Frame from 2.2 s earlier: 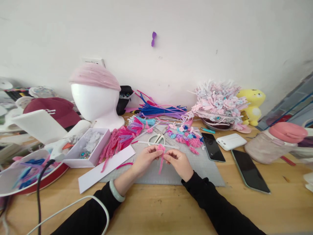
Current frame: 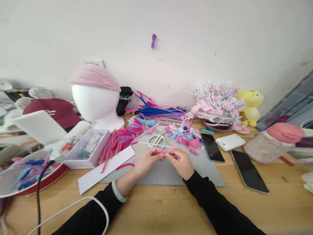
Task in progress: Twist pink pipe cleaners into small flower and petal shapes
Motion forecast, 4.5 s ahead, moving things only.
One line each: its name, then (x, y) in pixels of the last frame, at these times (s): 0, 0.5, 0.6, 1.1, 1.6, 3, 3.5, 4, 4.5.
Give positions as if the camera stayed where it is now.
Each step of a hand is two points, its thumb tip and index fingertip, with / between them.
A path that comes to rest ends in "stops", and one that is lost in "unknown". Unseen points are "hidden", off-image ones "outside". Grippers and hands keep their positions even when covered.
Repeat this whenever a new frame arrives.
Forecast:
pink pipe cleaner: (164, 153) (163, 151) (163, 151) (163, 154) (164, 155) (163, 148) (162, 147) (161, 144) (160, 144)
left hand: (165, 155)/(165, 155) (162, 152)/(163, 154) (161, 153)/(163, 154) (162, 154)/(163, 156) (164, 155)/(163, 154) (160, 146)/(161, 147) (159, 145)/(160, 145) (161, 144)/(160, 144) (158, 143)/(159, 147)
right hand: (167, 155)/(166, 157) (168, 153)/(171, 144) (170, 152)/(171, 142) (167, 155)/(165, 156) (167, 156)/(168, 158) (166, 149)/(162, 142) (165, 151)/(160, 147) (167, 143)/(166, 145) (168, 146)/(163, 143)

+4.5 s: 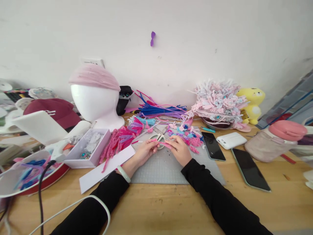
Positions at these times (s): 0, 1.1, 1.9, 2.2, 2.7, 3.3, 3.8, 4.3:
pink pipe cleaner: (161, 143) (160, 138) (162, 139) (160, 139) (161, 138) (158, 137) (160, 140) (158, 140)
left hand: (159, 142)/(159, 146) (159, 137)/(159, 141) (161, 139)/(160, 142) (158, 139)/(159, 142) (159, 139)/(158, 140) (154, 134)/(156, 135) (158, 138)/(160, 137) (155, 135)/(157, 136)
right hand: (169, 145)/(164, 142) (164, 141)/(166, 133) (169, 139)/(169, 137) (167, 143)/(162, 141) (167, 142)/(168, 144) (165, 145)/(162, 146) (167, 142)/(166, 143) (164, 142)/(165, 146)

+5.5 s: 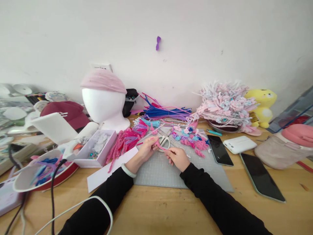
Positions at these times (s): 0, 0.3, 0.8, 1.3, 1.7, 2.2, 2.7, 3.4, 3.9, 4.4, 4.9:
pink pipe cleaner: (160, 147) (158, 146) (158, 140) (152, 129) (145, 124) stops
translucent glue stick: hidden hidden hidden (165, 147) (165, 147) (165, 147) (167, 154) (167, 162) stops
left hand: (159, 137)/(154, 145) (157, 136)/(153, 145) (151, 133)/(154, 144) (153, 130)/(153, 132) (146, 126)/(146, 128) (153, 135)/(156, 132) (149, 136)/(152, 134) (151, 135)/(153, 135) (154, 134)/(157, 133) (154, 134)/(158, 134) (154, 133)/(156, 129)
right hand: (165, 150)/(166, 156) (164, 153)/(165, 159) (167, 149)/(169, 157) (173, 136)/(176, 143) (171, 133)/(173, 139) (172, 132)/(170, 135) (167, 129)/(167, 134) (183, 134)/(185, 135) (178, 110)/(177, 109) (174, 106)/(175, 107) (194, 87)/(189, 87)

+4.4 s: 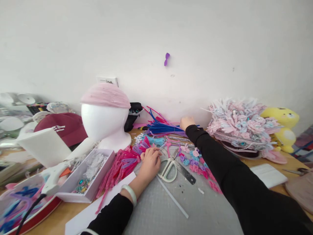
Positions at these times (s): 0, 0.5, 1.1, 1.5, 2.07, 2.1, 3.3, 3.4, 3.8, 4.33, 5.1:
pink pipe cleaner: hidden (196, 86) (173, 177) (178, 172) (177, 170) (177, 170) (170, 178) (170, 176) (167, 173) (164, 170) (163, 175)
left hand: (157, 158)/(162, 157) (158, 157)/(160, 152) (176, 177)/(177, 182) (177, 175)/(184, 174) (173, 174)/(179, 168) (175, 175)/(179, 167) (167, 168)/(166, 176) (165, 166)/(165, 173) (158, 161)/(160, 165) (154, 159)/(157, 158) (154, 159)/(156, 157)
right hand: (181, 123)/(181, 124) (211, 110)/(203, 108) (185, 176)/(181, 177) (178, 178)/(176, 181) (178, 177)/(180, 197) (179, 177)/(181, 197) (180, 184)/(179, 188) (180, 184)/(178, 188) (175, 187)/(177, 194) (173, 190)/(174, 198) (171, 197)/(170, 206)

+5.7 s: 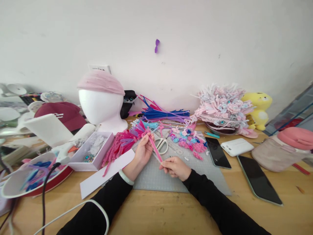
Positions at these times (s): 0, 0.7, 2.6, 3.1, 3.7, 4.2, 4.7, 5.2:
pink pipe cleaner: (155, 147) (156, 147) (163, 152) (163, 151) stops
left hand: (149, 136)/(149, 134) (154, 140)/(151, 133) (163, 147)/(162, 141) (162, 147)/(162, 141) (163, 145)/(163, 140) (163, 145)/(163, 140) (163, 146)/(165, 144) (163, 148)/(165, 147)

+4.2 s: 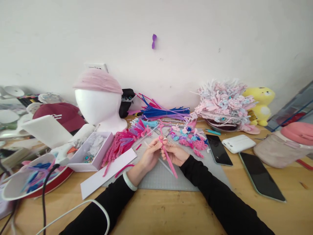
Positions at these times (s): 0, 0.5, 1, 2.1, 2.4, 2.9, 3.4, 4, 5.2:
pink pipe cleaner: (163, 147) (163, 147) (163, 147) (164, 142) (164, 141) (165, 143) (166, 141) (163, 136) (163, 140)
left hand: (163, 144)/(163, 138) (163, 145)/(165, 143) (163, 147)/(165, 145) (164, 140)/(164, 135) (164, 140)/(164, 134) (166, 144)/(166, 138) (165, 144)/(165, 137) (165, 139)/(164, 131) (164, 142)/(165, 133)

